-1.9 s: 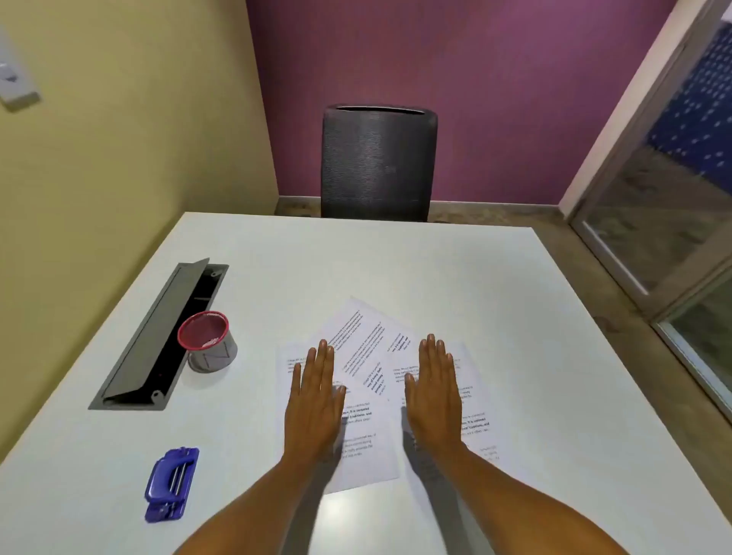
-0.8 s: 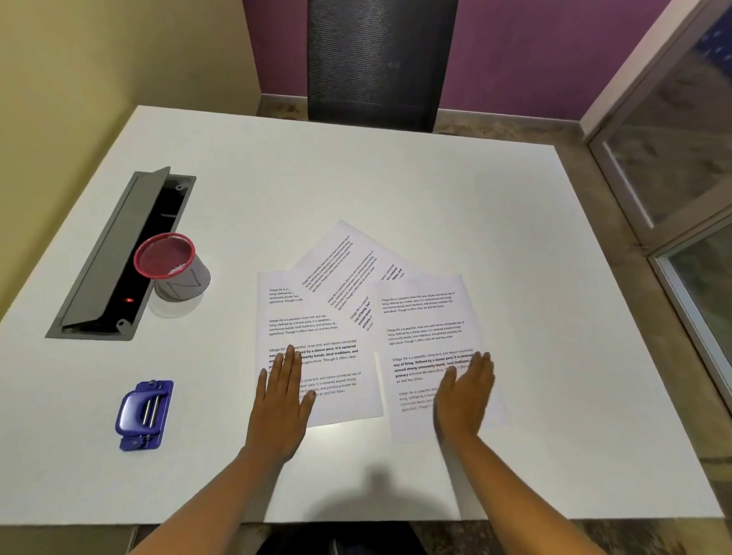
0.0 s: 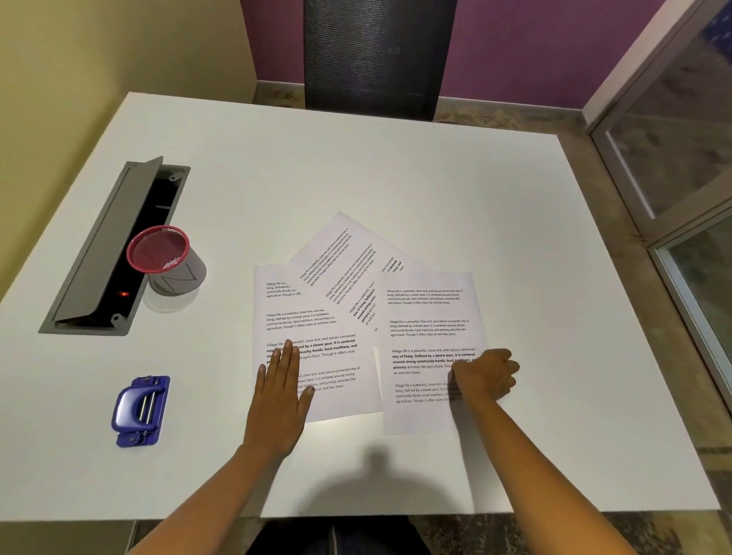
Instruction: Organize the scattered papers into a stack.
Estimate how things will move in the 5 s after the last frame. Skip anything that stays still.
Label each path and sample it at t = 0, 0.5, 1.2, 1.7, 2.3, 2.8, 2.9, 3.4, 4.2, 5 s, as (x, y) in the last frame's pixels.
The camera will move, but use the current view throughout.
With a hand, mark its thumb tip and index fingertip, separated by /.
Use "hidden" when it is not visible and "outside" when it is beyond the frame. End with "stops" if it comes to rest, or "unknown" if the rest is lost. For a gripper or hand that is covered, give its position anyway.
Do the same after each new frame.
printed paper sheet: (432, 346) (431, 346) (433, 296) (355, 260) (363, 264) (376, 252) (381, 248) (319, 310) (309, 328) (332, 332)
printed paper sheet: (347, 268) (347, 268) (347, 268) (347, 268) (347, 268) (318, 239) (374, 184) (324, 242) (316, 253) hidden
left hand: (307, 383)/(290, 352) (307, 384)/(290, 353) (312, 382)/(289, 343) (318, 365)/(297, 324) (317, 366)/(298, 326) (315, 360)/(297, 325) (302, 351)/(292, 323) (254, 350)/(253, 339) (291, 369)/(260, 335) (284, 325)/(263, 306)
right hand: (460, 372)/(494, 364) (462, 370)/(495, 362) (493, 328)/(485, 325) (412, 266)/(412, 265) (407, 274)/(416, 257) (430, 272)/(436, 273) (434, 276)/(441, 279) (370, 339)/(374, 336) (355, 341)/(375, 336) (397, 317)/(387, 306)

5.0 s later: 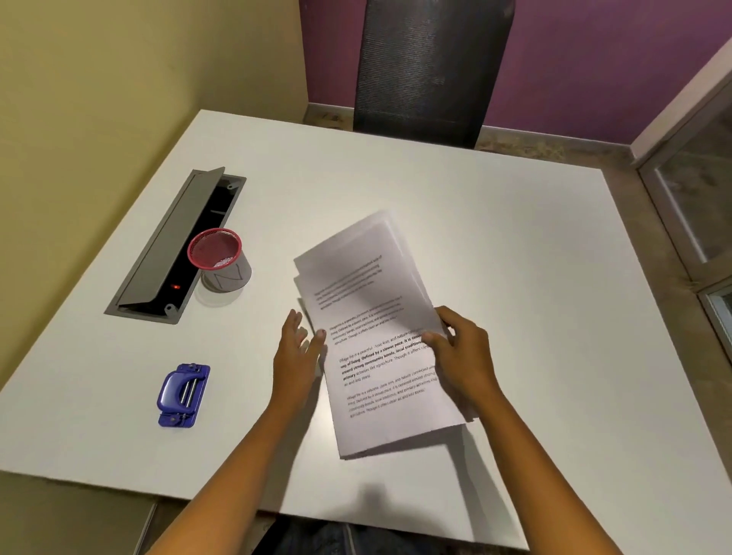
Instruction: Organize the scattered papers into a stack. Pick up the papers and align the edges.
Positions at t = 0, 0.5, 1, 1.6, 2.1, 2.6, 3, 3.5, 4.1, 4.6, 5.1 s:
printed paper sheet: (375, 334) (393, 274) (395, 316) (398, 334) (397, 339) (380, 343) (359, 298) (393, 309) (401, 305) (403, 333) (403, 348)
left hand: (321, 329)/(302, 309) (330, 271)/(330, 266) (328, 297)/(330, 305) (329, 316)/(334, 317) (329, 335)/(335, 337) (311, 332)/(320, 332) (289, 328)/(287, 315) (287, 307)/(293, 307) (306, 293)/(307, 291) (316, 324)/(317, 316) (319, 330)/(317, 324)
right hand: (429, 332)/(421, 320) (462, 309)/(463, 299) (460, 326)/(459, 322) (455, 339)/(465, 330) (457, 350)/(463, 341) (436, 367)/(473, 342) (425, 370)/(434, 353) (483, 355)/(480, 336) (494, 340)/(490, 326) (486, 351)/(491, 340) (491, 356)/(496, 346)

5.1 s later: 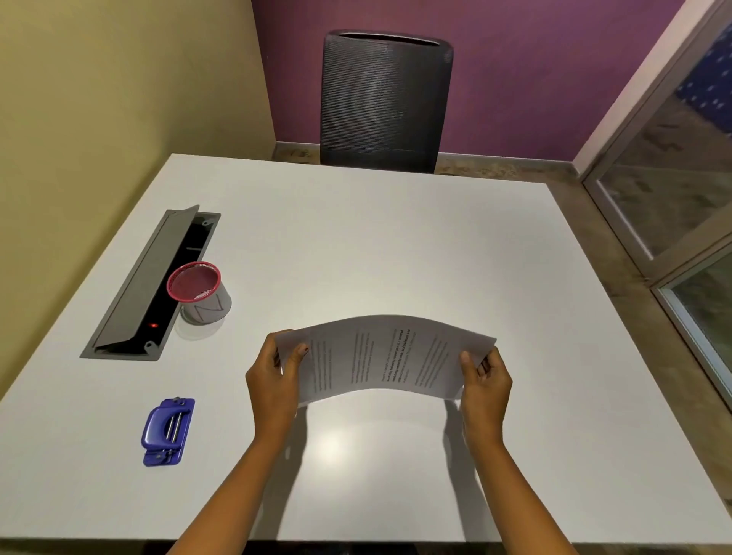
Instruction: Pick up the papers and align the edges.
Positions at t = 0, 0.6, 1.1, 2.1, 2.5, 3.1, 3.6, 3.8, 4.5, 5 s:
printed paper sheet: (382, 355) (379, 357) (367, 363) (367, 308) (366, 342) (375, 349) (380, 350) (366, 348) (361, 319) (370, 345)
left hand: (302, 346)/(300, 339) (294, 356)/(296, 350) (281, 357)/(284, 357) (302, 325)/(308, 310) (302, 345)/(311, 328) (304, 353)/(313, 350) (315, 359)/(324, 357) (306, 351)/(314, 339) (271, 351)/(273, 344) (283, 351)/(282, 335)
right hand: (464, 354)/(466, 344) (466, 357)/(465, 349) (455, 372)/(478, 358) (434, 335)/(424, 335) (426, 356)/(421, 347) (434, 356)/(430, 351) (436, 364)/(434, 364) (440, 365)/(457, 344) (446, 365)/(449, 347) (456, 357)/(458, 347)

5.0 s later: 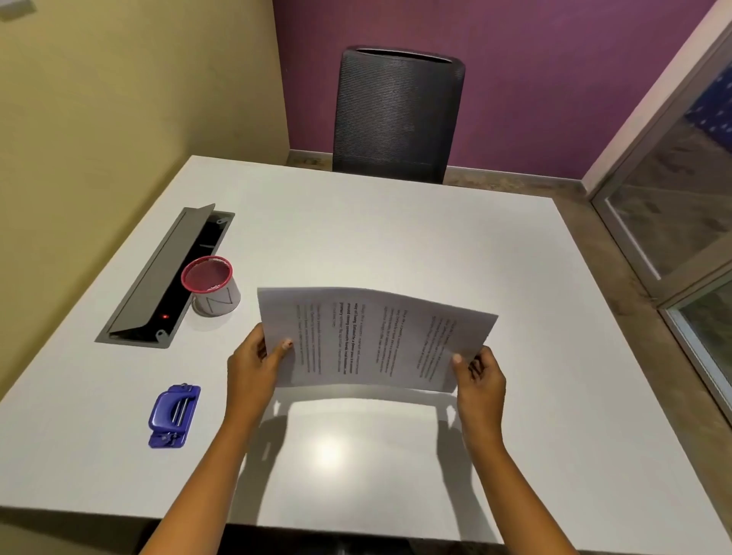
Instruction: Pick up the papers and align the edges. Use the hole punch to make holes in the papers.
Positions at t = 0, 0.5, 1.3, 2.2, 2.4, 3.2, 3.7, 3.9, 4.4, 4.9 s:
printed paper sheet: (372, 339) (377, 355) (373, 376) (365, 364) (371, 377) (374, 378) (378, 375) (381, 373) (382, 359) (366, 353)
blue hole punch: (174, 415) (174, 415) (174, 415) (174, 415) (174, 415) (196, 407) (286, 369) (298, 364) (304, 360) (308, 353)
left hand: (289, 339)/(289, 324) (289, 363)/(292, 358) (294, 373)/(298, 362) (282, 407)/(293, 415) (228, 404)/(223, 391) (187, 404)/(177, 413) (283, 366)/(279, 371) (295, 361)/(286, 366) (298, 358)/(288, 351) (300, 351)/(296, 348)
right hand: (455, 355)/(457, 345) (448, 381)/(454, 365) (446, 387)/(465, 376) (401, 389)/(397, 373) (407, 396)/(404, 381) (415, 394)/(411, 379) (423, 386)/(417, 376) (426, 379)/(421, 369) (426, 364)/(422, 355) (407, 355)/(405, 347)

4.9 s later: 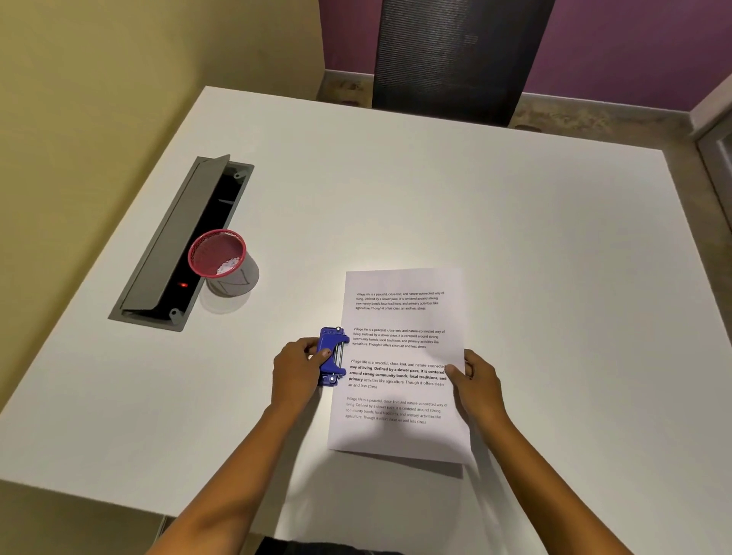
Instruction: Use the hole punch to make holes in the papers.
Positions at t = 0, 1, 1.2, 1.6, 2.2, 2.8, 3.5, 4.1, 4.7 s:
left hand: (323, 350)/(320, 342) (325, 350)/(320, 342) (325, 349)/(321, 342) (325, 350)/(319, 343) (326, 350)/(318, 357) (324, 353)/(314, 353) (325, 356)/(319, 350) stops
right hand: (449, 367)/(446, 354) (444, 373)/(439, 363) stops

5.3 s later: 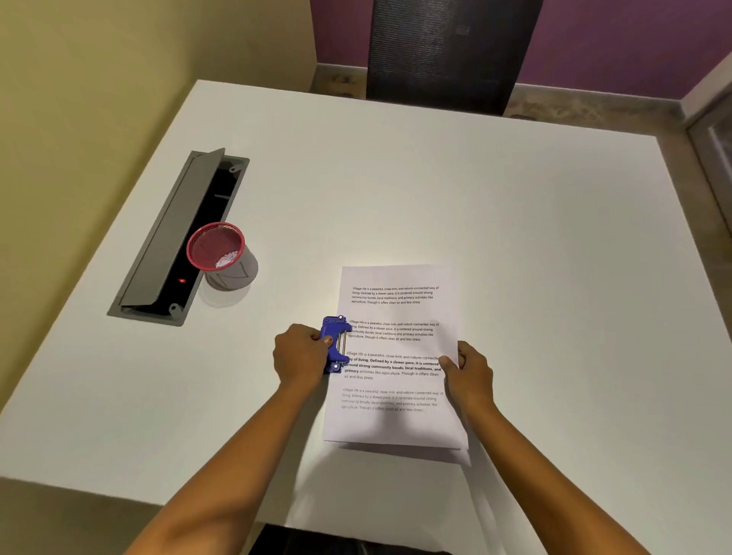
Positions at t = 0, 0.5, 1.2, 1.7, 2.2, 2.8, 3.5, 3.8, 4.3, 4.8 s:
printed paper sheet: (395, 350) (397, 354) (446, 356) (438, 339) (437, 346) (436, 361) (463, 375) (483, 380) (562, 334) (606, 281)
left hand: (327, 338)/(325, 345) (322, 339)/(322, 348) (314, 334)/(317, 345) (365, 348)/(362, 356) (359, 357)/(358, 365) (365, 319)/(364, 329) (370, 360)/(373, 364) (393, 368)/(393, 373) (490, 321)/(488, 329) (546, 274)/(539, 283)
right hand: (445, 359)/(443, 356) (450, 369)/(449, 355) (498, 377)/(499, 361) (498, 364)/(497, 348) (497, 374)/(497, 353) (499, 388)/(497, 371) (528, 405)/(529, 387) (546, 408)/(548, 395) (639, 362)/(642, 352) (673, 292)/(678, 288)

